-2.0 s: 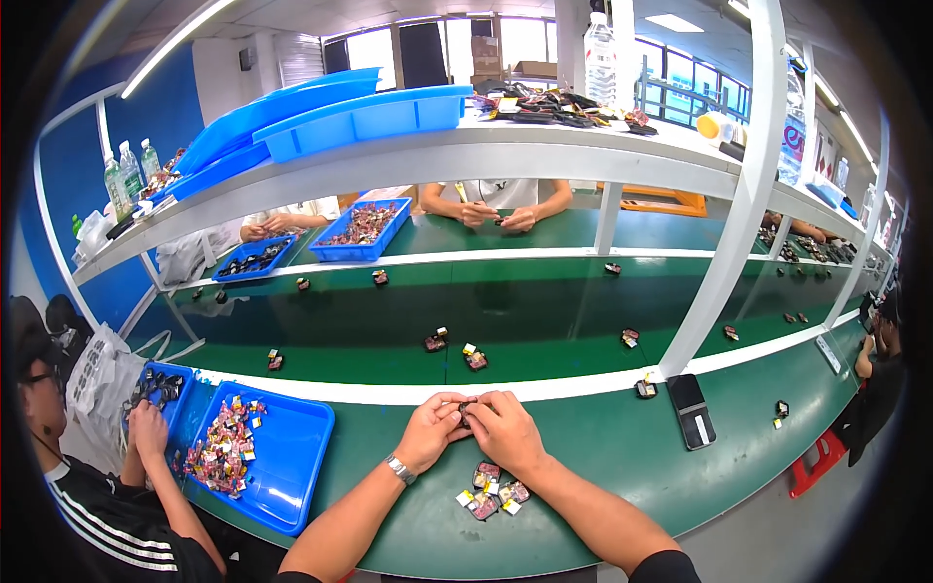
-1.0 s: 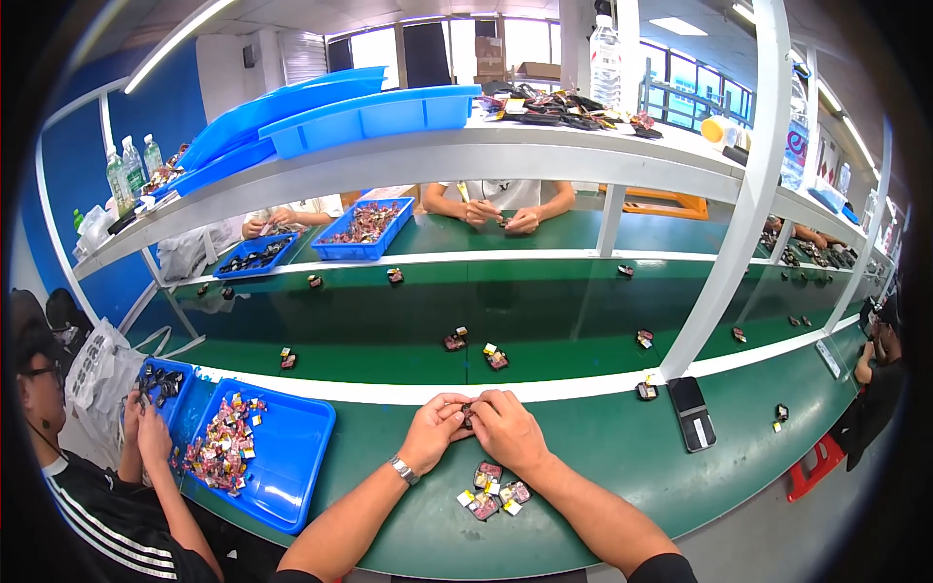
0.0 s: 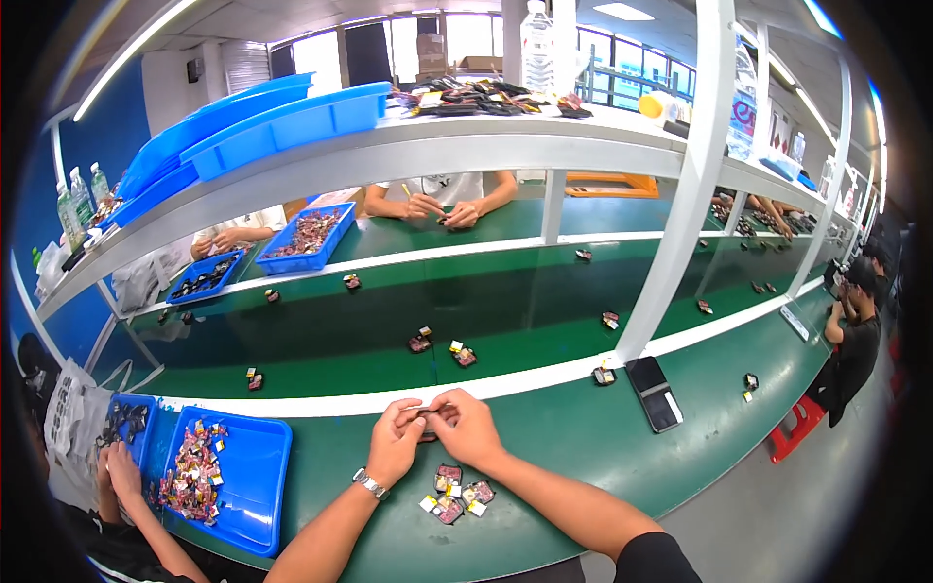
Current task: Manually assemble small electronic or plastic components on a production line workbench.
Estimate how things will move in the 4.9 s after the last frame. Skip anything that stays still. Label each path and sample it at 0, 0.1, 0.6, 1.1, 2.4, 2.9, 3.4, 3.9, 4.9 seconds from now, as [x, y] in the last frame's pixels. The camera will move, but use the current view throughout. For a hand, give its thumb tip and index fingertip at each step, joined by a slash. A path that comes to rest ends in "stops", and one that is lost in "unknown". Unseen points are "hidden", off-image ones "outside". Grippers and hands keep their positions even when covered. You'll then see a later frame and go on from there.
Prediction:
small black electronic module with red circuit board: [429, 423] [450, 386] [560, 345] stops
small black electronic module with red circuit board: [464, 354] [464, 354] [475, 355] [435, 437] [430, 428] [433, 431] [432, 427] [430, 426] [412, 411]
left hand: [419, 420]/[420, 406] [420, 416]/[419, 400] [424, 419]/[426, 406] [415, 409]/[436, 410] [426, 423]/[436, 410] [430, 431]/[440, 412] [425, 426]/[436, 413] [423, 425]/[433, 413] [403, 410]/[408, 395]
right hand: [433, 414]/[436, 406] [465, 380]/[467, 373] [484, 351]/[504, 334] [453, 444]/[435, 411] [443, 432]/[441, 428] [444, 436]/[442, 433] [439, 436]/[436, 427] [435, 435]/[432, 428] [453, 469]/[443, 464]

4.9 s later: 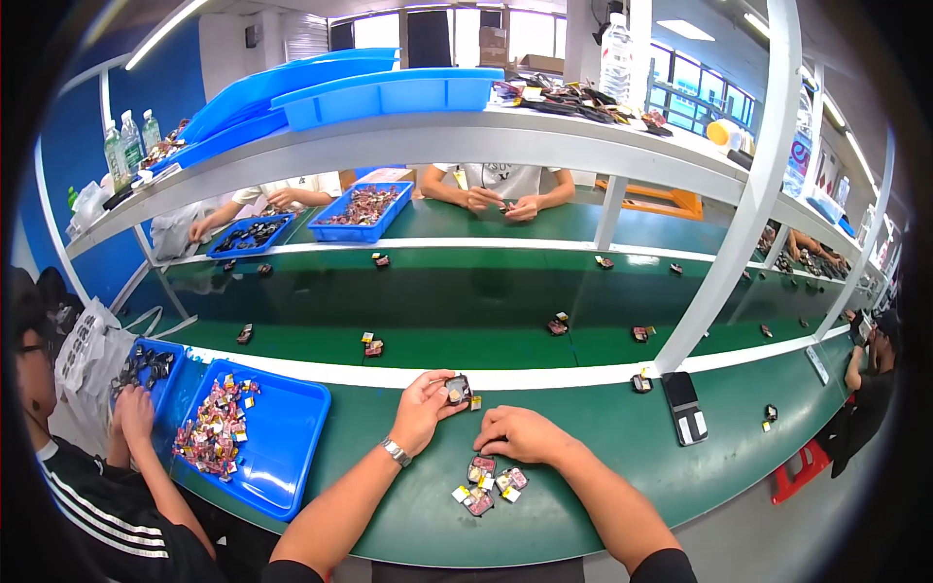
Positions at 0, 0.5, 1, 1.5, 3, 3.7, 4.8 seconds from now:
small black electronic module with red circuit board: [458, 391] [460, 392] [467, 398] [475, 407] hidden hidden hidden
small black electronic module with red circuit board: [557, 324] [557, 324] [557, 324] [557, 324] [602, 324] [480, 421] [469, 417]
left hand: [446, 389]/[453, 376] [448, 390]/[456, 377] [456, 398]/[464, 384] [465, 402]/[476, 391] [473, 412]/[483, 407] [468, 406]/[481, 400] [466, 411]/[477, 402]
right hand: [487, 453]/[477, 447] [493, 434]/[490, 426] [485, 434]/[483, 423] [486, 408]/[489, 401] [594, 334]/[614, 323] [497, 424]/[477, 404] [481, 433]/[478, 426]

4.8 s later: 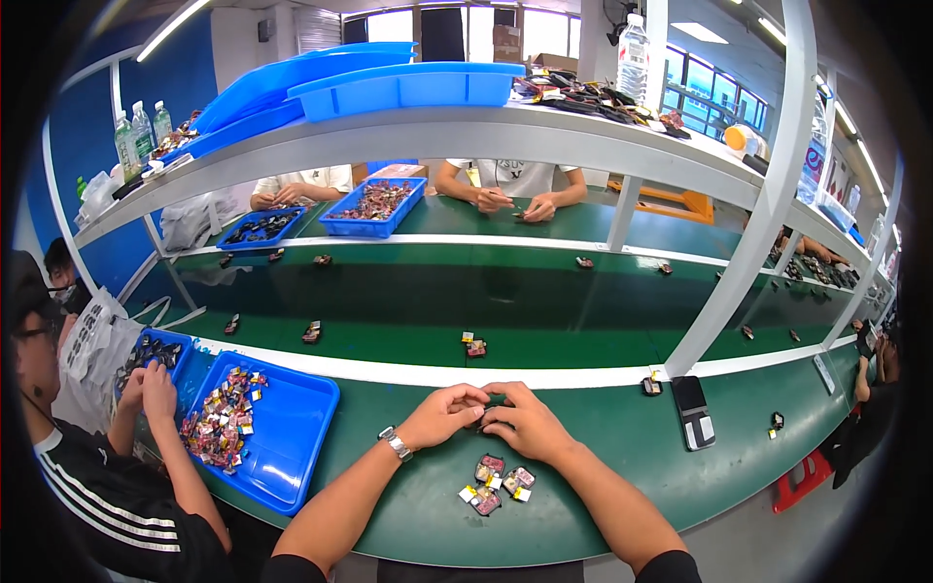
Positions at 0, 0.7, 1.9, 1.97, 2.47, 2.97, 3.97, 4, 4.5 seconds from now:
small black electronic module with red circuit board: [480, 415] [483, 412] [485, 410] [484, 410] [486, 405] [487, 406] [490, 403] stops
right hand: [490, 432]/[488, 424] [490, 421]/[489, 414] [487, 421]/[482, 411] [487, 421]/[482, 410] [485, 416]/[481, 405] [488, 416]/[484, 405] [485, 416]/[480, 403] [485, 416]/[479, 403] [488, 409]/[485, 397]

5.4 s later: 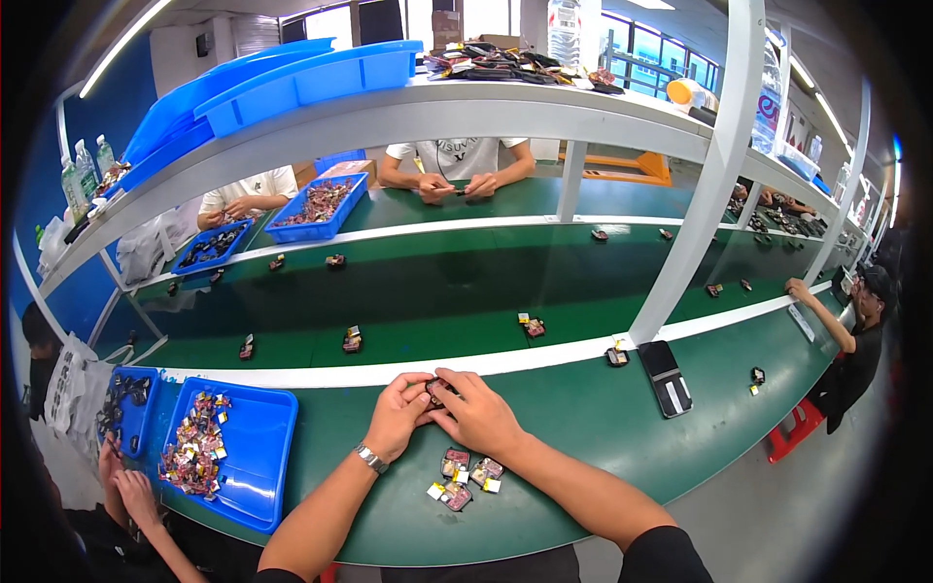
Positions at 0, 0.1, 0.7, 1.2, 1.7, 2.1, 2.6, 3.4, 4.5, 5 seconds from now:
small black electronic module with red circuit board: [436, 391] [437, 384] [507, 325] stops
small black electronic module with red circuit board: [532, 326] [532, 326] [548, 326] [454, 399] [434, 402] [434, 404] [441, 401] [446, 397] [481, 388] [476, 389]
left hand: [426, 394]/[430, 379] [430, 394]/[431, 373] [431, 397]/[439, 381] [430, 383]/[452, 386] [435, 395]/[449, 377] [442, 410]/[452, 386] [441, 408]/[449, 388] [439, 401]/[445, 387] [431, 401]/[436, 387] [433, 398]/[438, 382]
right hand: [440, 409]/[437, 390] [442, 403]/[439, 383] [534, 334]/[556, 317] [480, 398]/[472, 361] [468, 407]/[458, 397] [460, 408]/[458, 401] [457, 413]/[456, 407] [451, 408]/[447, 399] [447, 413]/[441, 402] [452, 402]/[450, 394]

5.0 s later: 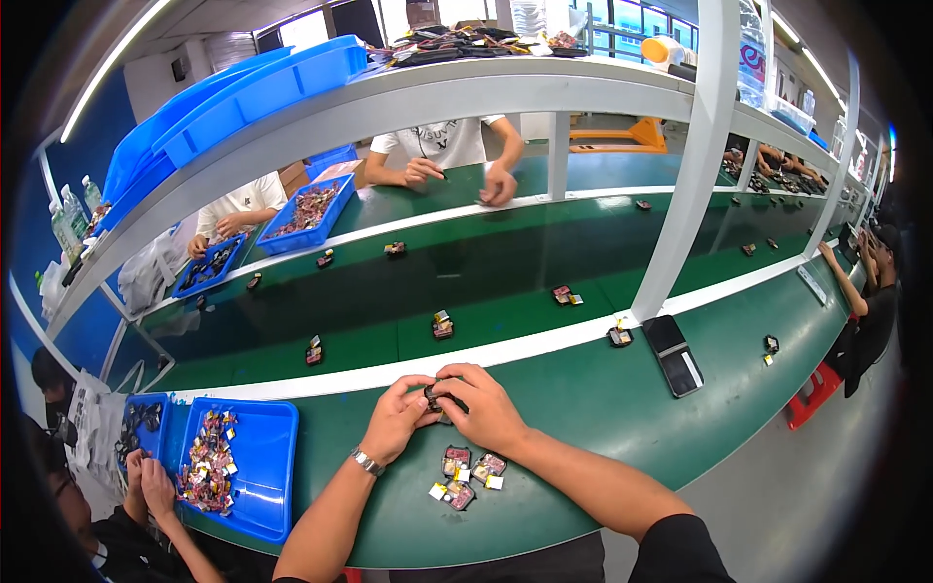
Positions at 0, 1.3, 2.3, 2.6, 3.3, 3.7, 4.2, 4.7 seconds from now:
small black electronic module with red circuit board: [434, 396] [419, 403] [592, 285] stops
small black electronic module with red circuit board: [442, 325] [442, 325] [478, 316] [447, 370] [413, 404] [415, 404] stops
right hand: [445, 400]/[441, 392] [441, 403]/[442, 391] [482, 323]/[504, 303] [466, 380]/[473, 348] [452, 407]/[441, 394] [445, 407]/[444, 402] [443, 408]/[441, 402] [438, 407]/[434, 398]

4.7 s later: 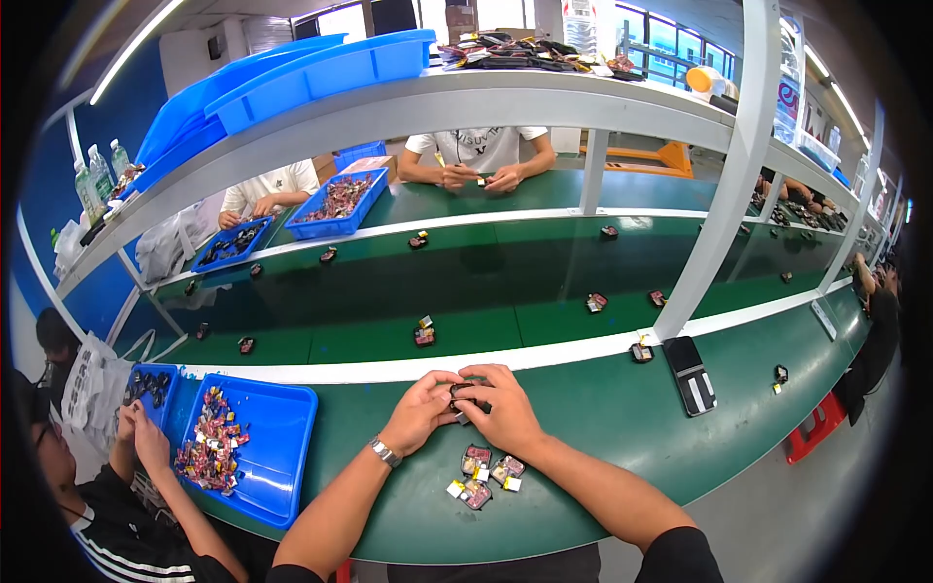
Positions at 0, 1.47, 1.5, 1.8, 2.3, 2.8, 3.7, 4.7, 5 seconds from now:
small black electronic module with red circuit board: [459, 396] [462, 392] [461, 392] [462, 391] [469, 390] [495, 365] [543, 314] stops
small black electronic module with red circuit board: [424, 334] [424, 334] [424, 334] [424, 334] [424, 334] [424, 334] [478, 406] [470, 396] [470, 397]
left hand: [450, 395]/[458, 380] [447, 390]/[451, 377] [447, 390]/[452, 377] [448, 389]/[452, 376] [452, 390]/[456, 377] [444, 381]/[447, 358] [452, 382]/[472, 387] [463, 402]/[471, 379] [464, 401]/[472, 379]
right hand: [463, 405]/[460, 396] [463, 401]/[459, 389] [464, 402]/[458, 389] [467, 399]/[461, 387] [471, 401]/[467, 385] [484, 355]/[485, 335] [495, 414]/[486, 366] [485, 403]/[477, 390] [487, 405]/[480, 392]

